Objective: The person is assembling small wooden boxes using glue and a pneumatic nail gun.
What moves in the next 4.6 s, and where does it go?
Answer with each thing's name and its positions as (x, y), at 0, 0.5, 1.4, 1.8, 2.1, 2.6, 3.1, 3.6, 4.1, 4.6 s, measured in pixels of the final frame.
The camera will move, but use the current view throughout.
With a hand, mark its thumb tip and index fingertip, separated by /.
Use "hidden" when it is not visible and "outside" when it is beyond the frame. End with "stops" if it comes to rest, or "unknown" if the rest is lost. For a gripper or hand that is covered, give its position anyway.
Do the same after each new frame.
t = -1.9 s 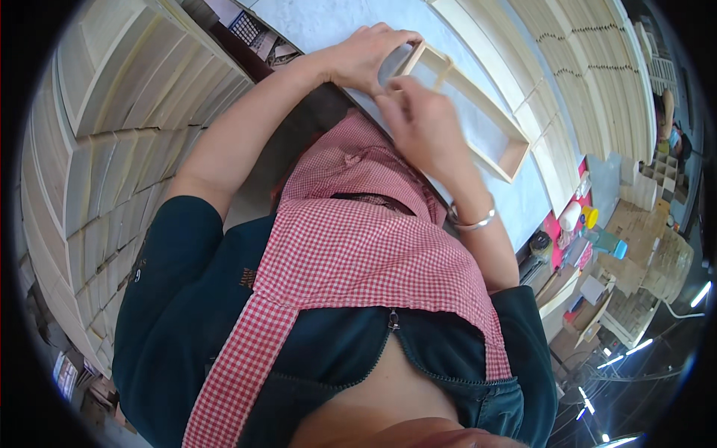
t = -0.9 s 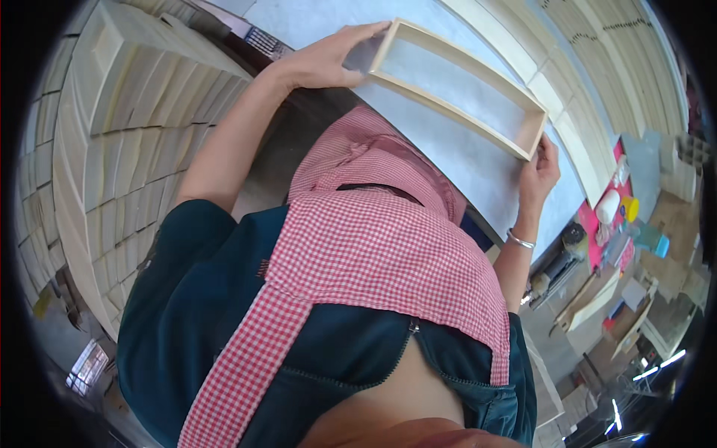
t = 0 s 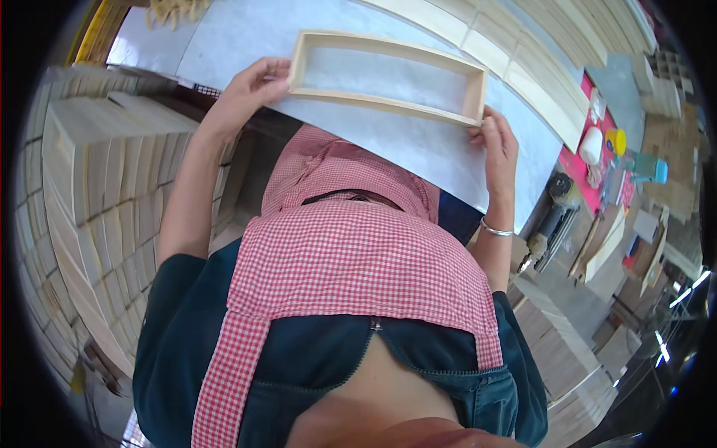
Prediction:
rectangular wooden box frame: (389, 76) (396, 86) (410, 105) (415, 85) (415, 72) (419, 74) (416, 80) (409, 71) (418, 79) (423, 79)
white glue bottle with red nozzle: (592, 144) (592, 144) (592, 146) (600, 148) (466, 120) (410, 100) (415, 65) (450, 69) (515, 112) (541, 137)
left hand: (288, 88)/(293, 65) (276, 72)/(282, 73) (292, 72)/(289, 85) (417, 124)/(429, 113) (413, 141)/(425, 125) (406, 153)/(413, 130) (406, 154)/(414, 131) (404, 154)/(413, 131) (402, 153)/(410, 130) (399, 151)/(405, 131)
right hand: (481, 124)/(479, 111) (499, 128)/(488, 122) (585, 138)/(591, 153) (601, 153)/(606, 159) (479, 134)/(502, 116) (404, 112)/(441, 81) (404, 76)/(443, 47) (437, 77)/(480, 56) (504, 117)/(541, 112) (535, 140)/(567, 144)

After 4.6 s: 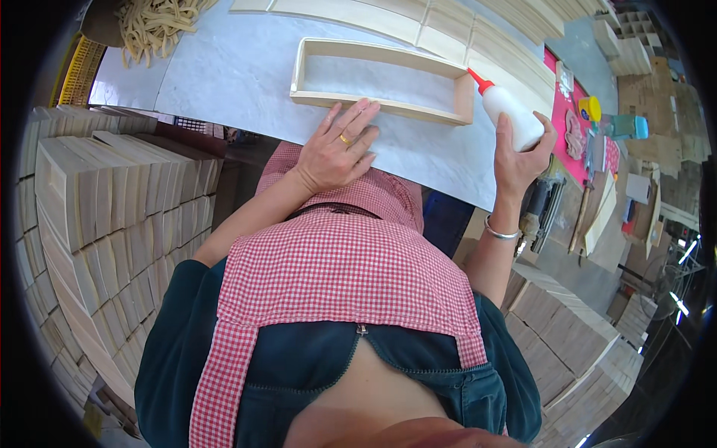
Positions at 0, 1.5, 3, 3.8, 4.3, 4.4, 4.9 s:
rectangular wooden box frame: (383, 80) (383, 79) (386, 81) (374, 100) (392, 93) (387, 92) (365, 117)
white glue bottle with red nozzle: (510, 114) (379, 121) (560, 147) (570, 126) stops
thin wooden panel: hidden hidden hidden (599, 208) (636, 204) (632, 145) (375, 74)
left hand: (372, 153)/(374, 132) (372, 159)/(378, 135) (364, 162)/(375, 142) (348, 123)/(360, 117) (367, 126)/(382, 100) (351, 115)/(355, 87) (283, 103)/(273, 85)
right hand: (502, 117)/(535, 113) (366, 134)/(405, 103) (558, 145)/(570, 160) (587, 219)/(589, 235) (604, 218)/(602, 223) (594, 191)/(605, 187) (445, 126)/(460, 75)

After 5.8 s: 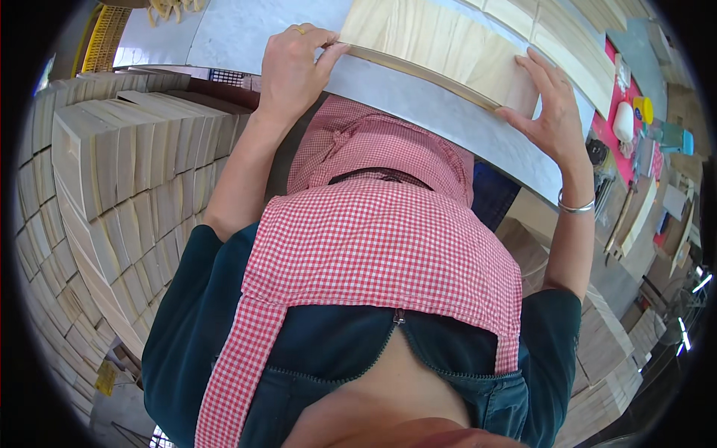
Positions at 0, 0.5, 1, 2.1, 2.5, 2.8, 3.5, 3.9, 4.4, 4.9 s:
rectangular wooden box frame: (423, 76) (430, 79) (434, 81) (412, 79) hidden hidden hidden hidden hidden (494, 109)
thin wooden panel: (439, 47) (445, 47) (451, 51) (429, 48) (442, 48) (437, 48) (433, 55) (464, 49) (458, 46) (465, 48)
left hand: (343, 46)/(335, 40) (338, 47)/(332, 37) (327, 46)/(323, 35) (309, 38)/(313, 33) (336, 8)/outside (327, 1)/outside outside outside (474, 98)/(490, 71) (474, 99)/(487, 68)
right hand: (502, 105)/(517, 58) (523, 100)/(535, 75) (523, 130)/(525, 121) (505, 112)/(502, 114) (525, 84)/(521, 76) (523, 77)/(517, 70) (519, 76)/(513, 72) (532, 86)/(533, 82) (524, 80)/(528, 75) (527, 114)/(529, 109)

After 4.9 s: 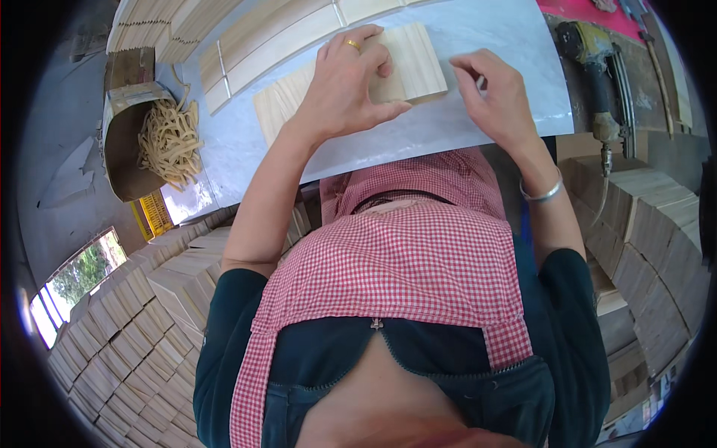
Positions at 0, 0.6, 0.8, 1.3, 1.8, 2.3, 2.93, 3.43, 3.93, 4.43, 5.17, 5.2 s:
rectangular wooden box frame: (423, 100) (429, 99) (432, 97) (440, 93) (318, 128) (321, 127) hidden hidden hidden hidden (361, 119) (364, 117)
yellow pneumatic nail gun: (595, 69) (595, 69) (595, 69) (596, 59) (621, 57) (544, 106) (530, 74) (525, 65) (506, 14) (495, 9) (531, 54) (533, 58)
left hand: (400, 108)/(380, 77) (414, 98)/(389, 71) (415, 95)/(391, 71) (427, 91)/(401, 68) (436, 88)/(412, 59) (441, 90)/(421, 64) (435, 83)/(415, 54) (435, 84)/(417, 54) (424, 76)/(409, 50) (437, 83)/(419, 48) (312, 141)/(293, 108) (320, 138)/(300, 103)
right hand: (455, 76)/(453, 70) (455, 93)/(455, 93) (458, 95)/(456, 94) (592, 85)/(617, 78) (599, 70)/(612, 77) (519, 138)/(532, 137) (500, 106)/(515, 108) (496, 92)/(511, 101) (483, 48)/(505, 56) (472, 38)/(495, 53) (507, 85)/(524, 91) (508, 94)/(524, 98)

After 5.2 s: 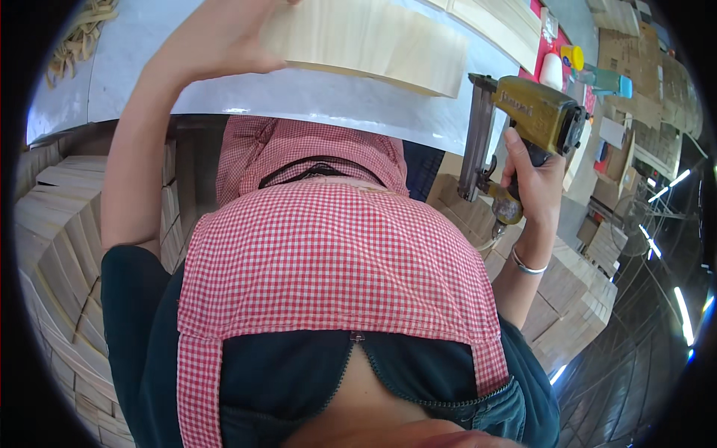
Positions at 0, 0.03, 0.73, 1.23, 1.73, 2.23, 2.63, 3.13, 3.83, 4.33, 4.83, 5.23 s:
rectangular wooden box frame: (358, 75) (364, 76) (388, 87) (391, 86) (314, 49) (317, 50) (313, 51) (315, 51) (314, 39) (313, 39) (315, 34) (316, 41)
thin wooden panel: (364, 39) (370, 40) (409, 54) (407, 55) (379, 41) (384, 37) (368, 26) (359, 18) (365, 45) (361, 40) (381, 40) (415, 54)
yellow pneumatic nail gun: (530, 121) (529, 123) (502, 136) (510, 135) (438, 111) (427, 113) (423, 80) (417, 57) (439, 9) (438, 5) (494, 22) (518, 56)
left hand: (282, 67)/(284, 18) (296, 70)/(299, 19) (337, 80)/(347, 31) (328, 81)/(339, 33) (317, 85)/(331, 34) (320, 82)/(332, 31) (325, 75)/outside (325, 75)/outside (332, 58)/outside (327, 58)/outside (332, 71)/(311, 33) (397, 74)/(409, 40)
right hand: (510, 130)/(511, 137) (507, 136)/(508, 141) (478, 154)/(483, 158) (481, 151)/(485, 154) (402, 155)/(424, 135) (384, 153)/(407, 138) (383, 125)/(408, 110) (380, 101)/(403, 90) (405, 46)/(430, 43) (411, 40)/(434, 39) (468, 49)/(483, 51) (499, 74)/(508, 78)

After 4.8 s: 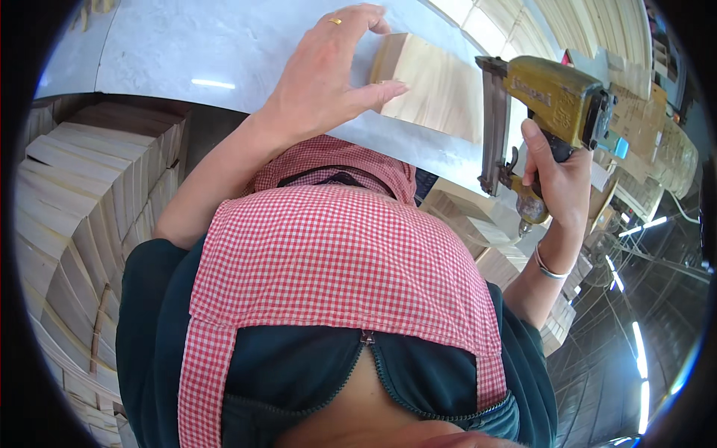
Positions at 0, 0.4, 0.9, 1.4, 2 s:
rectangular wooden box frame: (387, 60) (374, 60) (369, 60) (367, 50) (332, 11)
thin wooden panel: (448, 90) (463, 100) (453, 98) (455, 97) (329, 25)
yellow pneumatic nail gun: (547, 108) (550, 131) (547, 128) (568, 147) (530, 154)
left hand: (392, 102)/(384, 59) (440, 113)/(463, 87) (436, 114)/(461, 89) (432, 108)/(461, 81) (293, 42)/(277, 11)
right hand: (521, 126)/(527, 125) (531, 144)/(534, 145) (528, 143)/(530, 143) (550, 158)/(549, 160) (521, 164)/(533, 166)

